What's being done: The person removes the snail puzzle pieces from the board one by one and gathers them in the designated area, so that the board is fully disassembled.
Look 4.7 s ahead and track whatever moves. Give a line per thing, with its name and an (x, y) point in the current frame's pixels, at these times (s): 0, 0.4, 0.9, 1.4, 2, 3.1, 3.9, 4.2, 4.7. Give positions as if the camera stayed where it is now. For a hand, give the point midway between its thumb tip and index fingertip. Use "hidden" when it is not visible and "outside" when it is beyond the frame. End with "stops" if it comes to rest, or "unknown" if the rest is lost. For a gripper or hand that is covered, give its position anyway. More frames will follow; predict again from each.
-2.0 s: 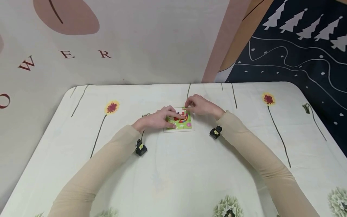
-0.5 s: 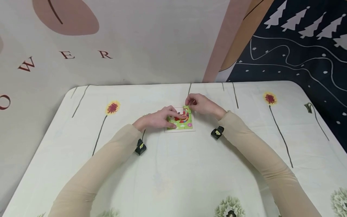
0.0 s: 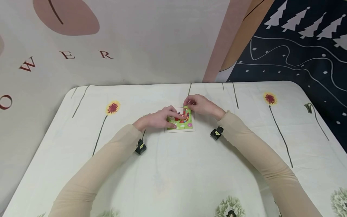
green and red corner puzzle piece: (187, 110) (187, 110) (187, 110) (187, 110) (187, 110) (205, 110) (224, 111) (227, 111) (227, 111)
right hand: (182, 106) (182, 107) (182, 107) (183, 105) (180, 106) (199, 105) (217, 105) (221, 106) (220, 106)

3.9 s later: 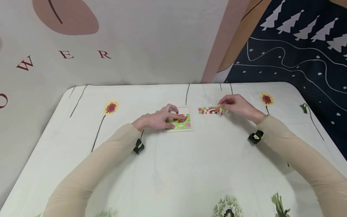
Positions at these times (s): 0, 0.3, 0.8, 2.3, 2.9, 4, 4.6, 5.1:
right hand: (215, 105) (219, 106) (218, 107) (217, 107) (216, 107) (187, 118) (184, 117) (183, 118)

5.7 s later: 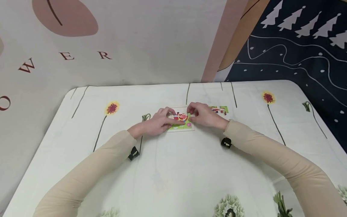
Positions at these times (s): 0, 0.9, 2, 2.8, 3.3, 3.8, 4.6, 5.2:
red and green edge puzzle piece: (185, 118) (185, 117) (185, 117) (185, 117) (195, 113) (210, 109) (223, 113) (226, 116)
right hand: (184, 117) (185, 115) (184, 113) (183, 114) (193, 109) (208, 106) (220, 109) (224, 112)

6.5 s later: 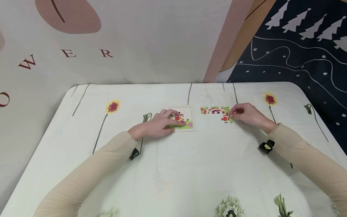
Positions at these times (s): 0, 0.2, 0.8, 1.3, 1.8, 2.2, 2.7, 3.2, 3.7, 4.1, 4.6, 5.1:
left hand: (175, 127) (175, 128) (175, 128) (170, 128) stops
right hand: (226, 116) (225, 116) (226, 113) (221, 110) (206, 111) (196, 111) (183, 114) (178, 114) (176, 114) stops

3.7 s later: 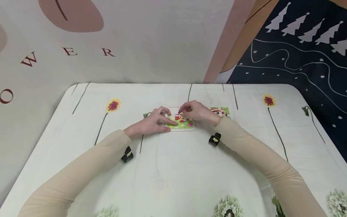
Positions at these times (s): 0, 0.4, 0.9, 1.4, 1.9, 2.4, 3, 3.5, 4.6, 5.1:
red snail center puzzle piece: (179, 118) (180, 117) (180, 117) (180, 117) (181, 116) (185, 118) (191, 118) (198, 117) (210, 116) (214, 117)
right hand: (177, 114) (176, 114) (176, 114) (175, 113) (176, 112) (181, 113) (188, 112) (195, 111) (207, 110) (211, 112)

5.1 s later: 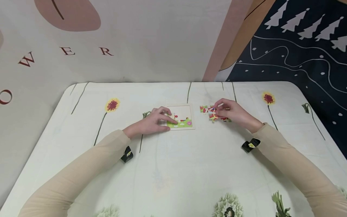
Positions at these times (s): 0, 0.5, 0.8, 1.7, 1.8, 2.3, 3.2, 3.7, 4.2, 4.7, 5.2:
right hand: (211, 110) (212, 111) (213, 112) (213, 114) (213, 114) (213, 115) (204, 113) (192, 112) (180, 113) (173, 116) (169, 115)

